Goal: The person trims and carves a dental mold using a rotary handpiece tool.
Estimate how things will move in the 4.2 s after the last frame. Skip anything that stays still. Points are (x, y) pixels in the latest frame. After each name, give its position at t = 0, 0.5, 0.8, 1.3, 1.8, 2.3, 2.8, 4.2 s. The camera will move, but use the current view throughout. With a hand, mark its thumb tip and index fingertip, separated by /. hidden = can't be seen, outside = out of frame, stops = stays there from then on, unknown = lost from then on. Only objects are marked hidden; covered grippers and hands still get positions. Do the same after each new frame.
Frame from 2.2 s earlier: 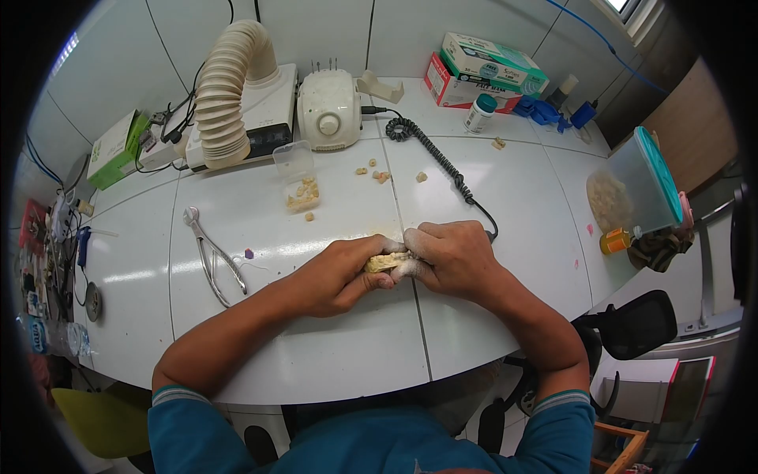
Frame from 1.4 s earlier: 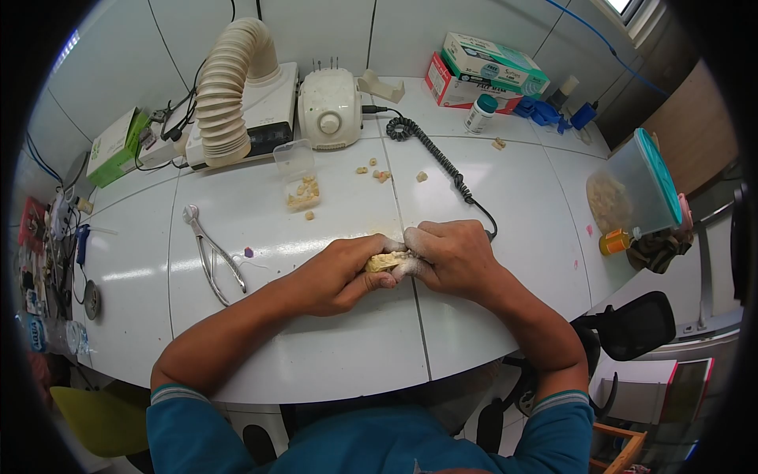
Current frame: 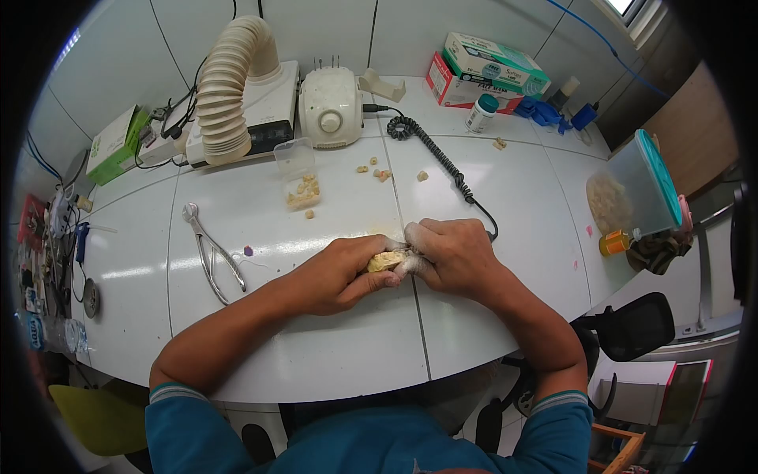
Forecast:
yellow dental mold: (385, 261) (385, 260) (385, 259) (385, 259) (384, 258) (385, 253) (374, 245) (373, 246)
rotary handpiece with coiled cord: (448, 242) (447, 242) (447, 242) (448, 242) (449, 242) (465, 225) (488, 208) (462, 231)
left hand: (399, 280)/(396, 268) (399, 280)/(396, 267) (400, 280)/(395, 267) (399, 279)/(395, 266) (399, 278)/(397, 264) (394, 275)/(404, 233) (369, 266)/(385, 229) (384, 271)/(389, 210)
right hand: (400, 263)/(422, 246) (401, 264)/(422, 248) (399, 266)/(415, 246) (400, 264)/(416, 246) (400, 264)/(418, 246) (411, 253)/(439, 221) (438, 205)/(458, 196) (410, 257)/(429, 221)

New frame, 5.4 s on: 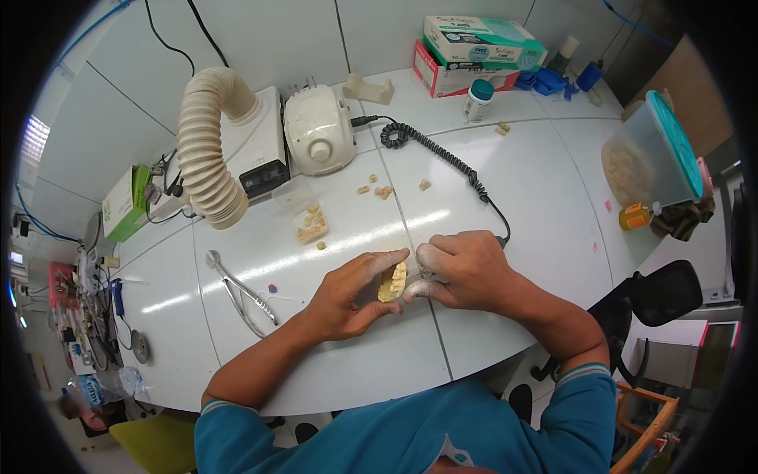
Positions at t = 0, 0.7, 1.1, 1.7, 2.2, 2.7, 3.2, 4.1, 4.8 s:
left hand: (396, 309)/(406, 251) (401, 335)/(405, 255) (402, 324)/(410, 254) (398, 314)/(411, 276) (397, 316)/(408, 282) (398, 317)/(407, 283) (398, 314)/(412, 278) (396, 315)/(406, 284) (398, 312)/(409, 285)

